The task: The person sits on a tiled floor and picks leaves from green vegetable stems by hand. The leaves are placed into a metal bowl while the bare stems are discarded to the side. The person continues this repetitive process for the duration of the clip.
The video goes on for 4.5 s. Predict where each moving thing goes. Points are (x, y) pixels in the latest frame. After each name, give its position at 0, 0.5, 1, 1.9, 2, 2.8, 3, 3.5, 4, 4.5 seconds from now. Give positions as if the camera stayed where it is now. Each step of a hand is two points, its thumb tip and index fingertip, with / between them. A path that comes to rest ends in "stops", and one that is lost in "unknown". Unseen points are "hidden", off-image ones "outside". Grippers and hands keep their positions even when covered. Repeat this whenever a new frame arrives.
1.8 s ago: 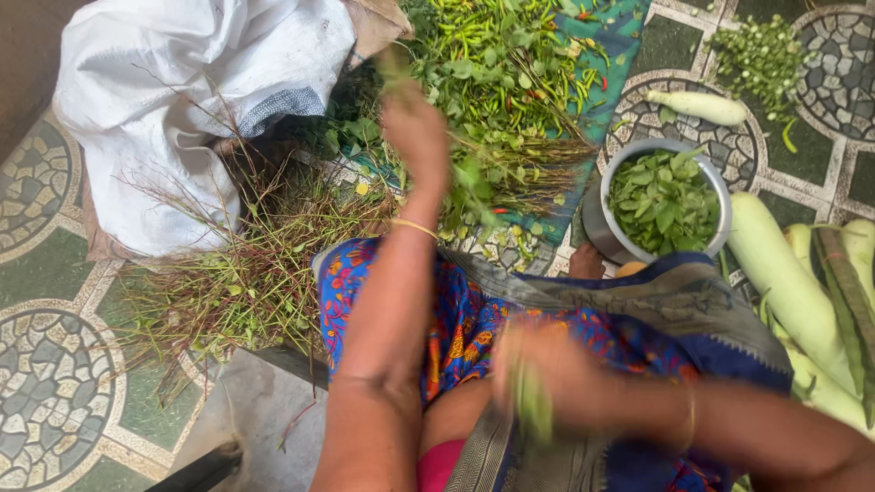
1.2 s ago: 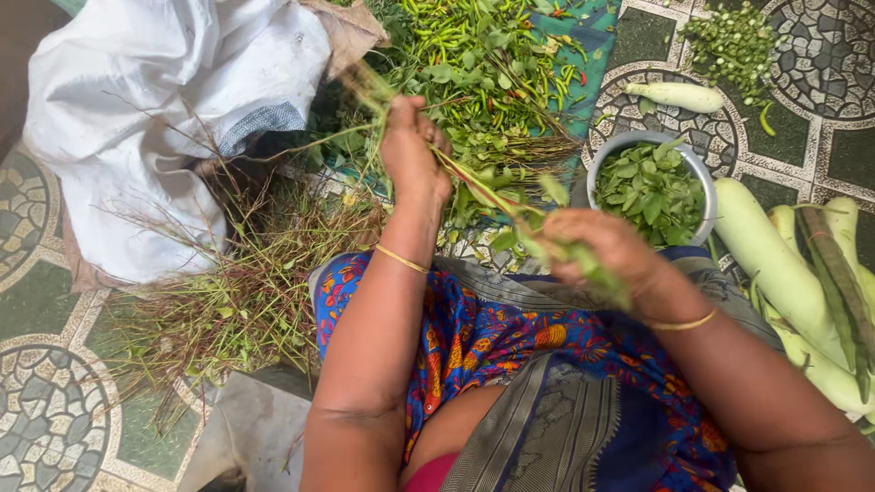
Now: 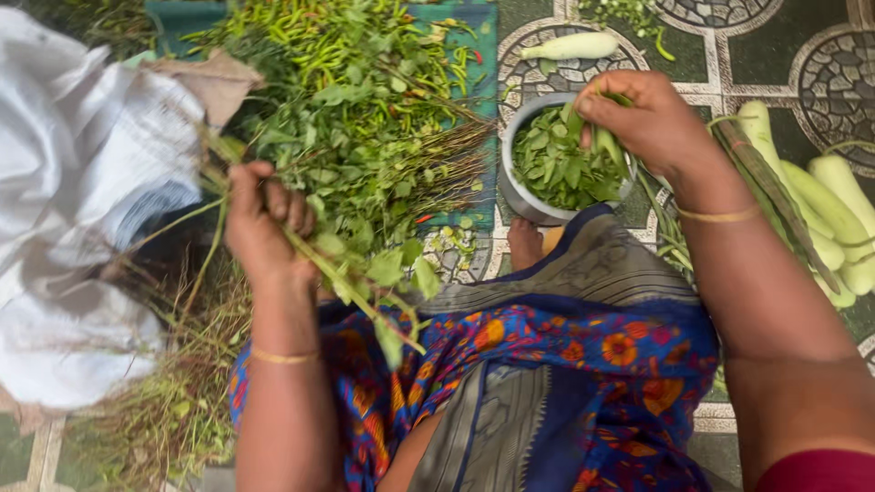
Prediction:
bunch of leafy stems: (290, 235) (293, 214) (295, 221) (280, 213) (268, 217) (321, 201) (338, 199) (340, 186) (333, 186) (340, 176)
bare stem: hidden hidden hidden hidden hidden hidden hidden hidden (367, 136) (49, 464)
handful of green leaves: (606, 130) (581, 153) hidden hidden hidden hidden hidden hidden hidden hidden
left hand: (231, 173)/(266, 178) (248, 146)/(287, 159) (251, 151)/(287, 166) (204, 151)/(253, 158) (201, 153)/(253, 158) (308, 144)/(342, 155) (320, 152)/(346, 153) (325, 139)/(341, 130) (354, 156)/(356, 126) (325, 129)/(352, 117)
right hand: (585, 106)/(579, 115) (583, 132)/(585, 134) (607, 112)/(594, 102) outside/(477, 479) outside/(452, 467) (312, 157)/(307, 110) (347, 176)/(344, 158) (351, 206)/(356, 197) (363, 91)/(360, 107) (144, 384)/(106, 335)

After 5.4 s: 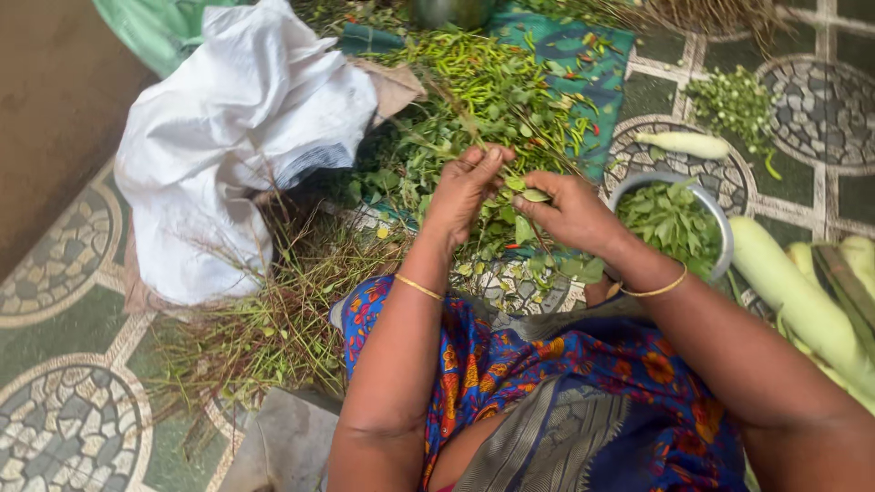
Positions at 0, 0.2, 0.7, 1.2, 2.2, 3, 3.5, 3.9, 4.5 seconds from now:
bunch of leafy stems: (500, 171) (506, 174) (548, 185) (522, 153) (493, 159) (495, 173) (497, 168) (488, 156) (503, 170)
left hand: (500, 152)/(508, 157) (510, 161)/(514, 170) (559, 177)/(539, 190) (539, 116)/(531, 139) (502, 118)/(505, 150) (503, 126)/(504, 155) (496, 123)/(506, 143) (491, 116)/(496, 140) (506, 120)/(511, 149)
right hand: (516, 203)/(517, 188) (520, 212)/(521, 184) (552, 217)/(564, 214) (554, 168)/(560, 190) (561, 174)/(541, 176) (538, 180)/(511, 207) (519, 203)/(508, 205) (533, 213)/(523, 199) (556, 208)/(543, 208)

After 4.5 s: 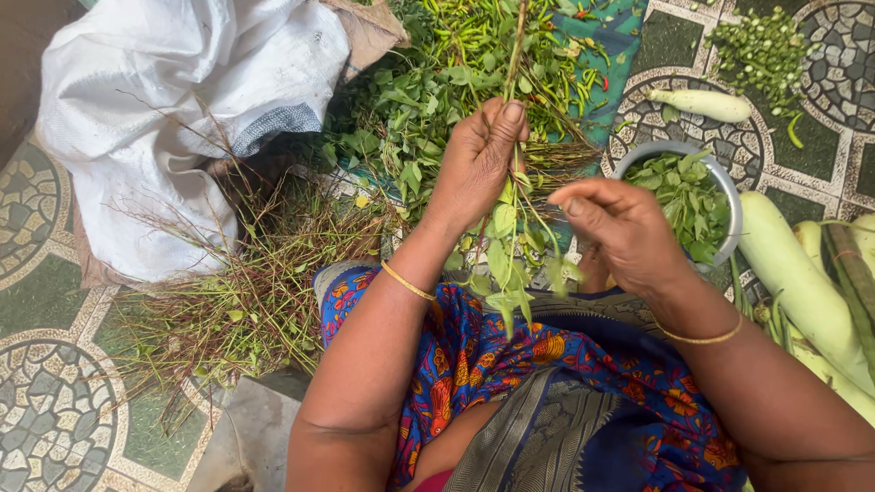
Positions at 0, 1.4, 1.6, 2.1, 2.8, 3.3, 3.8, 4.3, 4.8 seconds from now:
bunch of leafy stems: (511, 164) (520, 183) (508, 171) (455, 139) (460, 143) (539, 189) (539, 190) (507, 164) (467, 146)
handful of green leaves: hidden hidden hidden hidden hidden hidden hidden (543, 282) (602, 251)
left hand: (518, 107)/(521, 140) (536, 114)/(531, 152) (520, 107)/(520, 144) (456, 78)/(470, 112) (452, 79)/(474, 114) (545, 145)/(554, 177) (553, 145)/(548, 169) (488, 108)/(488, 110) (459, 94)/(471, 122)
right hand: (569, 209)/(553, 206) (555, 221)/(558, 210) (575, 223)/(573, 216) (598, 220)/(585, 222) (551, 282)/(540, 245) (521, 245)/(544, 189) (546, 206)/(533, 224) (530, 243)/(519, 268) (591, 224)/(578, 230)

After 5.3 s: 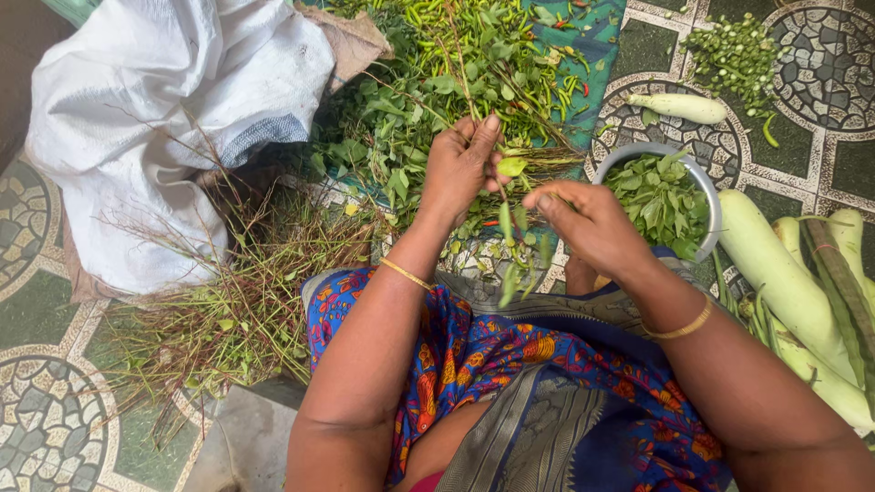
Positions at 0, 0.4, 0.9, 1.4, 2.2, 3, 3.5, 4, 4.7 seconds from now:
bunch of leafy stems: (492, 161) (491, 157) (428, 147) hidden hidden hidden hidden hidden hidden
handful of green leaves: (558, 271) (537, 285) (509, 303) (740, 220) (637, 222) hidden hidden hidden hidden
left hand: (492, 120)/(497, 144) (491, 113)/(500, 135) (428, 90)/(427, 99) (240, 216)/(197, 212) (406, 251)/(403, 220) (403, 246)/(409, 210) (409, 242)/(422, 218) (409, 247)/(409, 212) (412, 248)/(403, 219)
right hand: (543, 202)/(532, 212) (508, 203)/(498, 210) (497, 254)/(493, 276) (766, 188)/(762, 190) (594, 238)/(609, 223) (670, 162)/(669, 173) (494, 182)/(494, 183) (445, 258)/(453, 258) (418, 254)/(426, 255)

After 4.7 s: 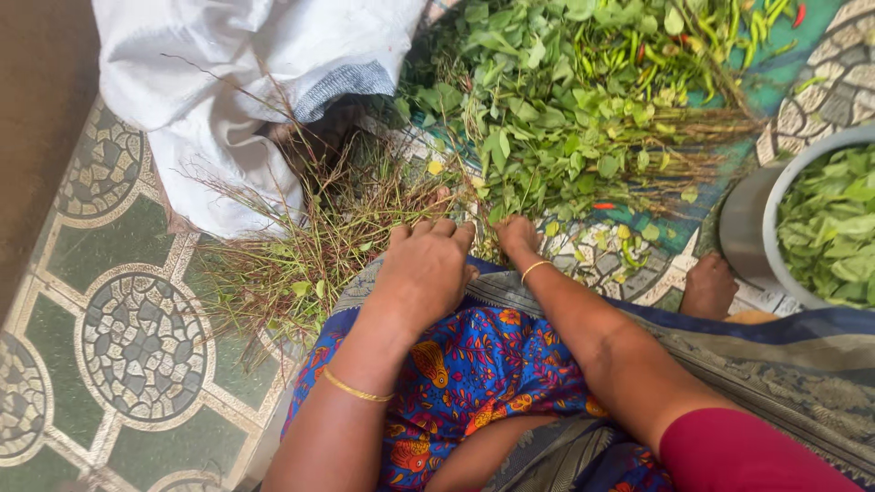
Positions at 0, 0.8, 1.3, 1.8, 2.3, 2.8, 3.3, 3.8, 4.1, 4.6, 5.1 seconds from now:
leafy sprig: hidden (528, 182) (591, 177) (648, 240) (641, 281) (642, 292) (614, 249) (640, 227) (626, 220) (563, 173) (630, 207)
handful of green leaves: hidden hidden hidden hidden (742, 267) (788, 287) outside outside (803, 308) (699, 321) (660, 330)
left hand: (474, 275)/(467, 231) (495, 200)/(487, 175) (592, 185)/(584, 104) (644, 241)/(659, 164) (629, 281)/(641, 273) (638, 294)/(628, 296) (616, 258)/(616, 264) (643, 242)/(639, 244) (628, 235)/(611, 240) (577, 174)/(570, 189) (630, 223)/(640, 230)
right hand: (490, 221)/(500, 222) (568, 151)/(556, 148) (602, 184)/(586, 167) (674, 237)/(646, 214) (674, 290)/(672, 275) (702, 303)/(699, 282) outside (665, 252)/(627, 261) (614, 267)/(605, 272) (706, 294)/(688, 303) (628, 279)/(612, 270)

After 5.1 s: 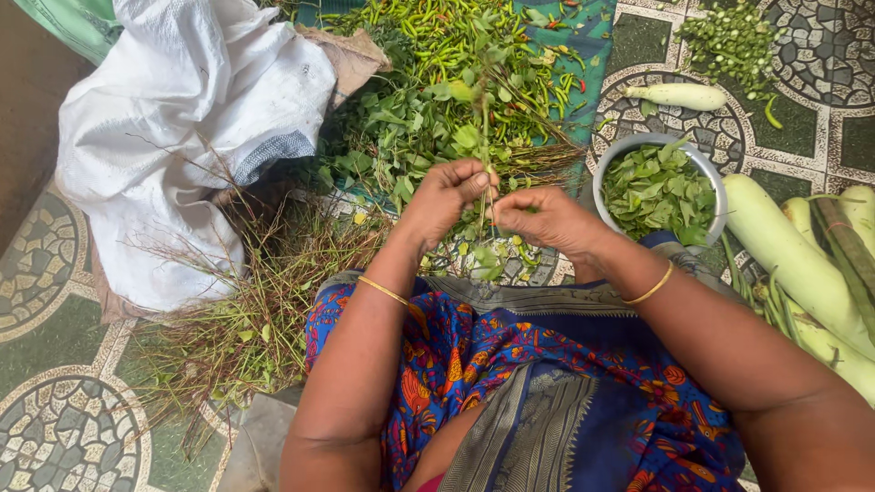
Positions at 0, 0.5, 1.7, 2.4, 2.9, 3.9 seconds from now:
leafy sprig: (488, 171) (471, 152) hidden hidden hidden hidden
handful of green leaves: (525, 236) (511, 252) hidden hidden hidden hidden
left hand: (489, 177)/(498, 183) (462, 167)/(458, 166) (311, 224)/(282, 219) (357, 231)/(333, 195) stops
right hand: (501, 216)/(494, 219) (494, 216)/(491, 226) (626, 166)/(640, 147) (513, 234)/(508, 219) (503, 236)/(505, 235) (491, 340)/(494, 333)

